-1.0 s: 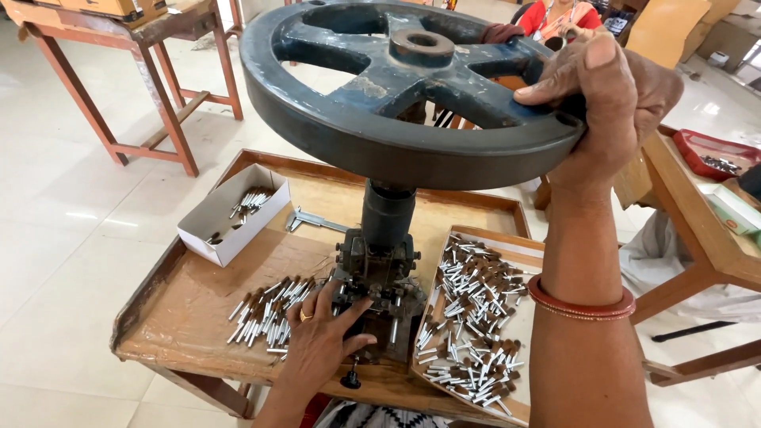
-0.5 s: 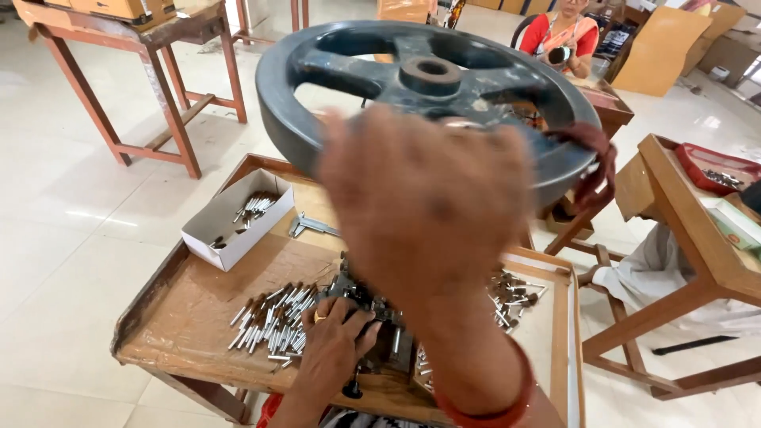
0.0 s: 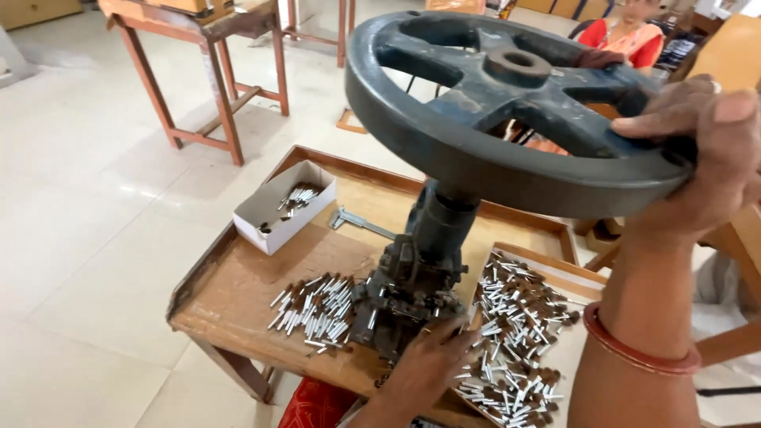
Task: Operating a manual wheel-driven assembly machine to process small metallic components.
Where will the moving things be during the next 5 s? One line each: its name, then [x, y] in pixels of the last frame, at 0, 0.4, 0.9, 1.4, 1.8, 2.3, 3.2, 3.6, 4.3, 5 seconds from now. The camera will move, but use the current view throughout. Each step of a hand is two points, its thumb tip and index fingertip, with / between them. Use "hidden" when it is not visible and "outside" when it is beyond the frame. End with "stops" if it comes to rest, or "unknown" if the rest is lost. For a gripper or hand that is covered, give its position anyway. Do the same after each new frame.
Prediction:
left hand: [461, 356]/[468, 334] [285, 298]/[281, 297] [415, 317]/[404, 307] [421, 348]/[410, 310] [423, 328]/[416, 310] [365, 320]/[358, 319] [421, 347]/[407, 303] [421, 347]/[412, 308] [457, 347]/[467, 334] [261, 320]/[263, 306]
right hand: [711, 121]/[638, 149] [711, 103]/[634, 130] [722, 94]/[630, 134] [707, 115]/[626, 152] [538, 154]/[528, 157] [724, 81]/[639, 107] [730, 110]/[640, 137] [737, 108]/[643, 149] [692, 111]/[607, 138] [708, 116]/[613, 143]

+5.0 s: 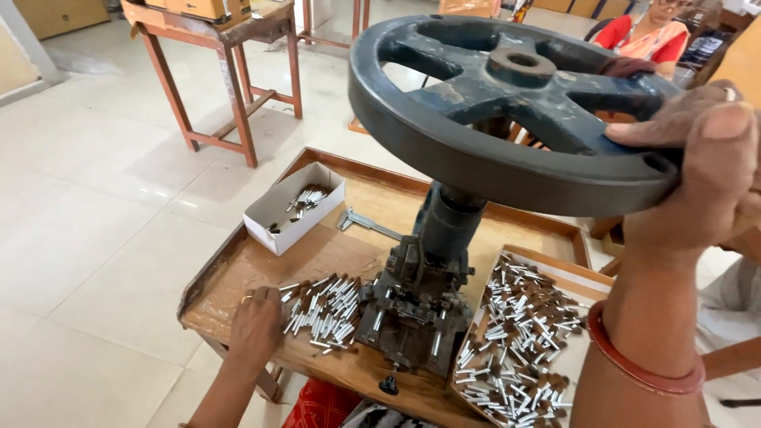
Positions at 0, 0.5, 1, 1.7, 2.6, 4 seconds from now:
large dark blue spoked flywheel: [517, 94] [525, 99] [525, 98] [535, 103] [565, 106] [556, 113]
left hand: [272, 316]/[274, 303] [393, 320]/[389, 314] [428, 353]/[416, 308] [423, 330]/[421, 312] [283, 299]/[275, 297] [366, 329]/[365, 318]
right hand: [731, 121]/[630, 148] [724, 127]/[628, 145] [722, 126]/[626, 147] [640, 148]/[579, 161] [605, 139]/[569, 166] [635, 161]/[589, 163]

